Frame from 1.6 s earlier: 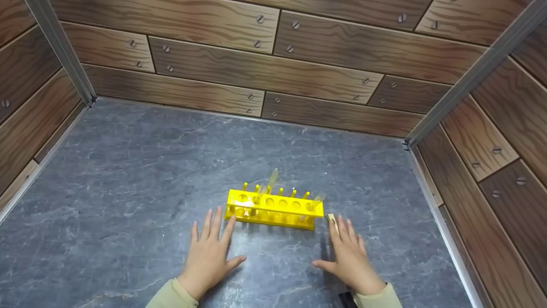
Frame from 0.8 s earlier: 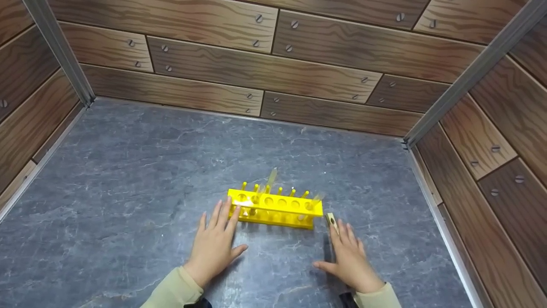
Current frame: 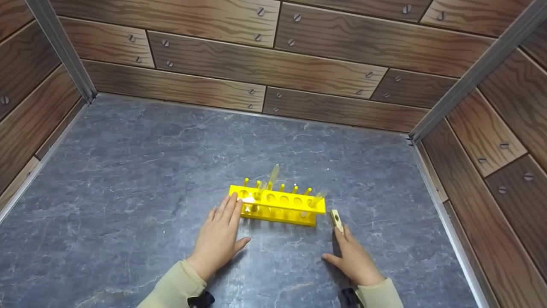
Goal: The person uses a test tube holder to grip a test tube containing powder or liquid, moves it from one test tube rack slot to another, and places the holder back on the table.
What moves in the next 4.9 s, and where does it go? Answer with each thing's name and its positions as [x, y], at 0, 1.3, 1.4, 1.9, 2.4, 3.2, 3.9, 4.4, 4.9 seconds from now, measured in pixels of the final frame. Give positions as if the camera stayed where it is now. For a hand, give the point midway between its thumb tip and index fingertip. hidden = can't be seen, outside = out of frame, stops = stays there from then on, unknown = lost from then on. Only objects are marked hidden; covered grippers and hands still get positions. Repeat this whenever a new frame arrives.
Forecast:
wooden test tube holder: [339, 225] [340, 225] [340, 224] [345, 220] [346, 218] [346, 216] [348, 214] stops
right hand: [334, 242] [346, 240] [347, 239] [352, 229] [354, 224] [355, 223] [357, 222] stops

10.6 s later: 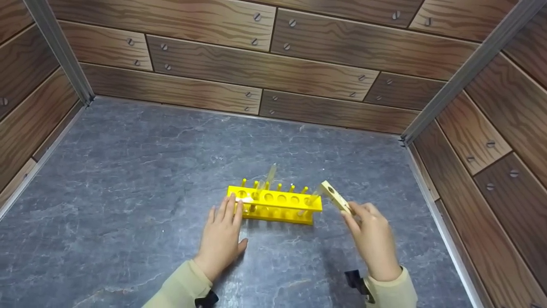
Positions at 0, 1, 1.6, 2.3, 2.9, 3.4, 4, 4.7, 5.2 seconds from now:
wooden test tube holder: [339, 200] [336, 197] [331, 196] [322, 194] [318, 193] [316, 193] [313, 192] [310, 192] [308, 191]
right hand: [349, 211] [345, 208] [340, 206] [331, 204] [328, 203] [325, 202] [323, 201] [320, 202] [318, 202]

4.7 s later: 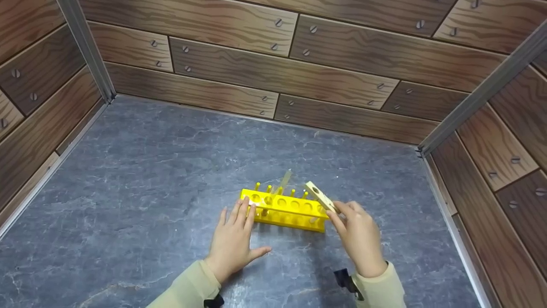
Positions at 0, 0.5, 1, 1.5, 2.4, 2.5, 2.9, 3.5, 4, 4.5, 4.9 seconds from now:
wooden test tube holder: [324, 200] [322, 199] [320, 199] [317, 199] [311, 198] [310, 197] [308, 197] [301, 195] [293, 196] [290, 195] [288, 195]
right hand: [334, 210] [332, 210] [331, 209] [327, 209] [322, 208] [322, 208] [320, 208] [314, 208] [308, 210] stops

